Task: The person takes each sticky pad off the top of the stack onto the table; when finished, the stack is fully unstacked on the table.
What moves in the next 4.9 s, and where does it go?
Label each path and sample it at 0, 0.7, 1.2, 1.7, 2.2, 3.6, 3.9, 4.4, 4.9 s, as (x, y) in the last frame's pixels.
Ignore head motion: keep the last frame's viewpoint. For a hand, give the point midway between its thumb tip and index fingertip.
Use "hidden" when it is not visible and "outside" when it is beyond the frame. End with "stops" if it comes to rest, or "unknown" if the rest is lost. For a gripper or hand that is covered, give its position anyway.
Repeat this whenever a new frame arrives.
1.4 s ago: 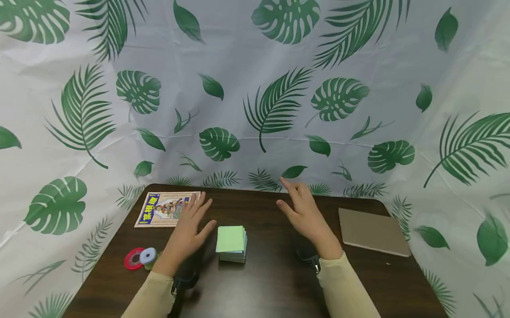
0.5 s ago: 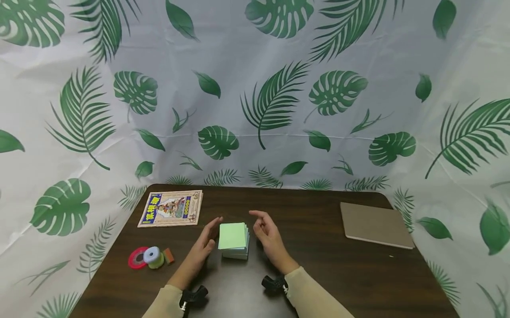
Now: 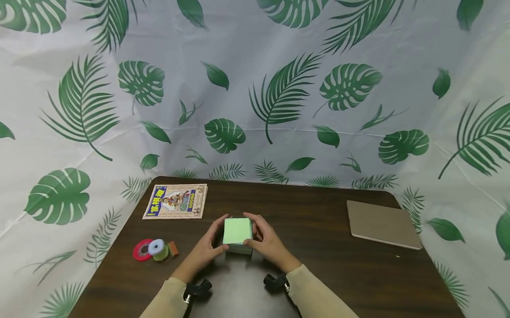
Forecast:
green sticky pad: (237, 231) (241, 229) (242, 228) (242, 227) (248, 228) (272, 204) (261, 204) (255, 205) (255, 204)
right hand: (245, 227) (248, 225) (251, 222) (252, 222) (260, 221) (283, 197) (272, 201) (264, 211) (269, 204)

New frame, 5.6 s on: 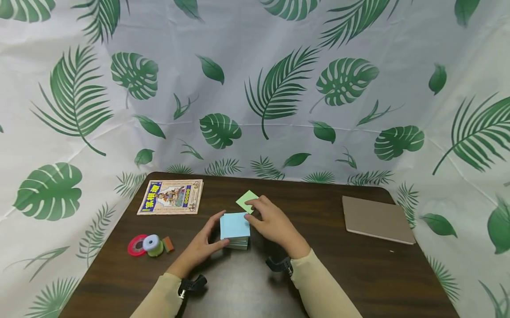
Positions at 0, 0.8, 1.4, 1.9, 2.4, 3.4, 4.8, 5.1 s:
blue sticky pad: (234, 225) (235, 228) (239, 225) (241, 221) (247, 211) (273, 195) (264, 198) (263, 198)
right hand: (247, 210) (242, 224) (244, 222) (245, 214) (252, 206) (278, 195) (273, 204) (271, 205)

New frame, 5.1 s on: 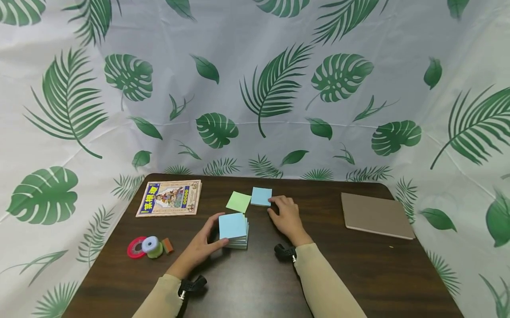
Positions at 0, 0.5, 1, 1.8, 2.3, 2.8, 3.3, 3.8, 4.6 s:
blue sticky pad: (232, 226) (232, 226) (232, 226) (232, 226) (232, 226) (232, 226) (234, 224) (241, 215) (268, 199)
right hand: (270, 204) (270, 204) (267, 200) (250, 206) (240, 219) (239, 224) (242, 224) (249, 212) (279, 193)

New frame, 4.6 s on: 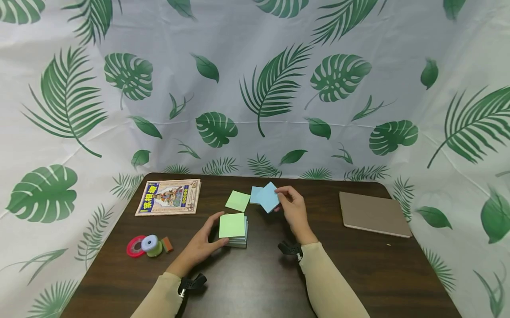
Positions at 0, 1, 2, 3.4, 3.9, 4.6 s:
green sticky pad: (232, 225) (232, 225) (232, 225) (234, 225) (237, 221) (245, 212)
right hand: (279, 192) (284, 196) (279, 196) (241, 224) (244, 220) (255, 206)

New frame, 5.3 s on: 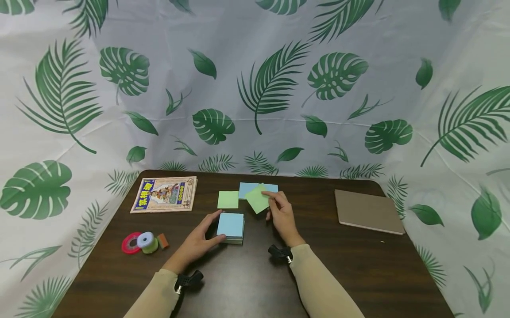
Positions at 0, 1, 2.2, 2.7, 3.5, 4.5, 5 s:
green sticky pad: (259, 199) (289, 190) (280, 191) stops
right hand: (268, 195) (296, 191) (290, 194) (278, 191) (240, 217) (238, 222) (242, 217)

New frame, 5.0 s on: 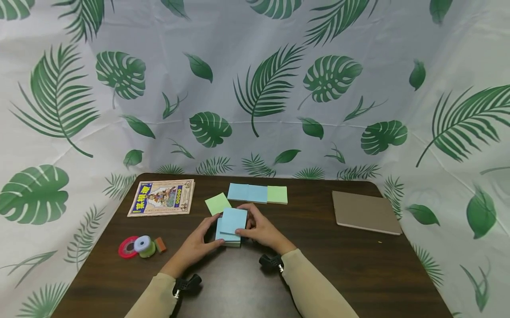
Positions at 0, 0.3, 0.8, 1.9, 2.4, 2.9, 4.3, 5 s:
blue sticky pad: (233, 222) (238, 214) (250, 204) (300, 191) stops
right hand: (240, 219) (245, 211) (260, 198) (309, 190) (310, 193) (302, 197) (280, 192) (247, 210)

